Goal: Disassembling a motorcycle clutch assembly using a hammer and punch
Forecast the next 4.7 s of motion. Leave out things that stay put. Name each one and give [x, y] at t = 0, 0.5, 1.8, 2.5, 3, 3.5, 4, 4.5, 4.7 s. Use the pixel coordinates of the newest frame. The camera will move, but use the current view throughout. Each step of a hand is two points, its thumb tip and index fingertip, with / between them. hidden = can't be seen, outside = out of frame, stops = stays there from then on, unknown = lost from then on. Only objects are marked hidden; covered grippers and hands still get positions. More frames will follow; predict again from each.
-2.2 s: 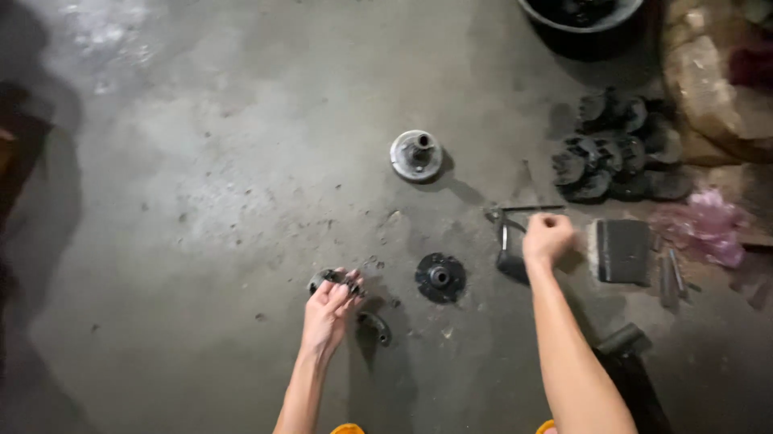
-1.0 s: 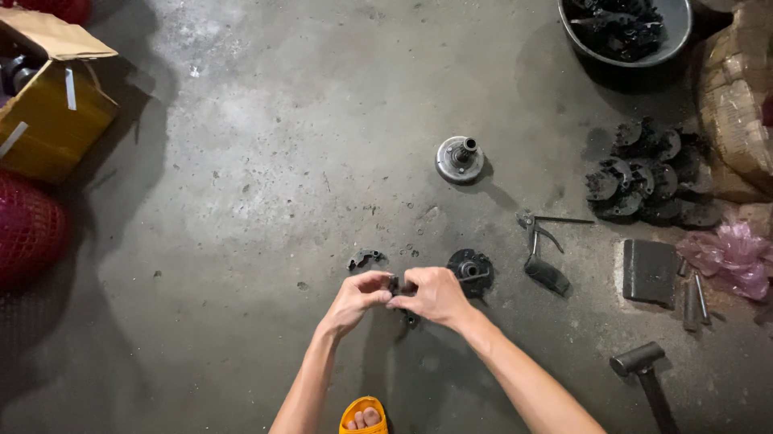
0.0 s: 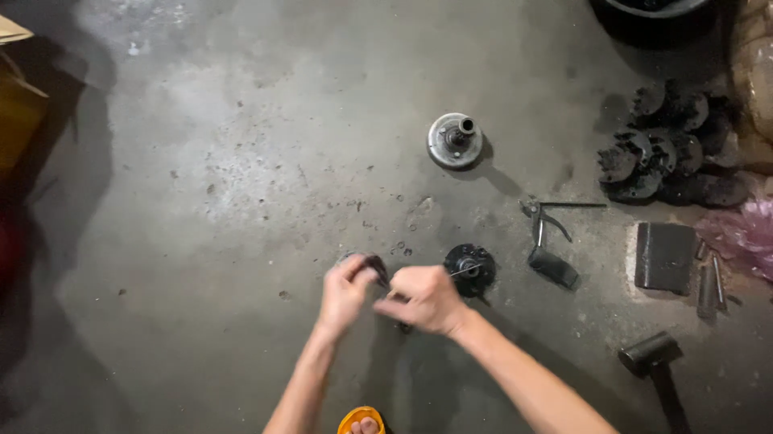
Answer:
curved clutch shoe: [374, 268] [310, 224] [300, 236] stops
curved clutch shoe: [350, 261] [350, 261] [377, 272] [328, 252] stops
curved clutch shoe: [401, 318] [401, 318] [401, 318] [380, 281] [366, 256] [386, 278] [352, 255] [366, 252] [367, 253]
thin metal rod: [461, 271] [494, 254] hidden [507, 261] [490, 268] [467, 278] [487, 258] [424, 286] [422, 289]
left hand: [376, 274]/[379, 258] [342, 252]/[332, 238] [384, 274]/[373, 268] [392, 301]/[394, 297] [366, 257]/[364, 247] [384, 283]/[380, 271] [352, 253]/[349, 249] [364, 247]/[363, 243] [366, 249]/[365, 243]
right hand: [373, 301]/[404, 299] [438, 239]/[439, 241] [382, 288]/[404, 286] [450, 243]/[448, 236] [400, 263]/[396, 259] [380, 299]/[398, 287] [436, 245]/[432, 245] [394, 254]/[393, 252] [394, 259]/[394, 257]

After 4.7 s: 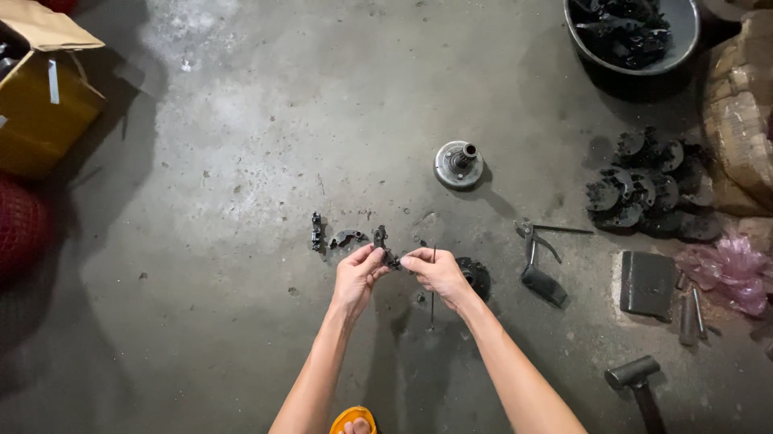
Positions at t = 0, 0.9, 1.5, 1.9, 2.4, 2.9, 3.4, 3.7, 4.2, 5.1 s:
curved clutch shoe: [316, 231] [316, 231] [316, 231] [316, 231] [316, 231] [326, 243] [331, 241] [341, 252] [357, 260] [357, 250]
curved clutch shoe: [384, 250] [373, 253] [379, 255] [379, 255] [372, 275] [359, 269] [359, 269] [359, 269] hidden hidden
thin metal rod: [432, 286] hidden hidden hidden [516, 286] [510, 267] [503, 243] stops
left hand: [380, 250]/[378, 246] [370, 251]/[367, 255] [380, 249]/[370, 252] [375, 254]/[373, 259] [373, 282]/[365, 277] [332, 254]/[321, 256] [336, 253]/[326, 244] [349, 259]/[338, 246] [360, 274]/[350, 264] [340, 270]/[319, 242]
right hand: [405, 262]/[405, 260] [406, 270]/[400, 261] [402, 273]/[398, 261] [402, 272]/[395, 254] [467, 258]/[462, 248] [476, 243]/[477, 233] [404, 279]/[398, 272] [405, 283]/[399, 276] [407, 282]/[403, 274] [381, 298]/[383, 290]

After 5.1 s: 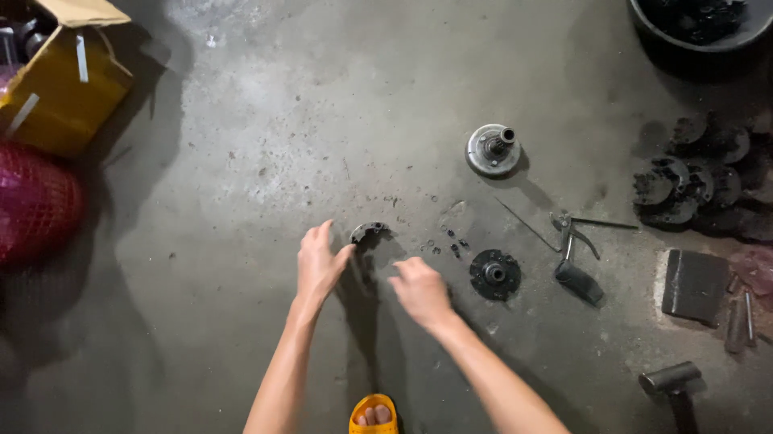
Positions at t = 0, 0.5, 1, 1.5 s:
left hand: [352, 250]/[331, 223] [351, 249]/[347, 242] [443, 277]/[444, 266] [407, 271]/[414, 253]
right hand: [394, 279]/[395, 270] [418, 255]/[420, 253] [515, 229]/[514, 221] [500, 279]/[503, 269]

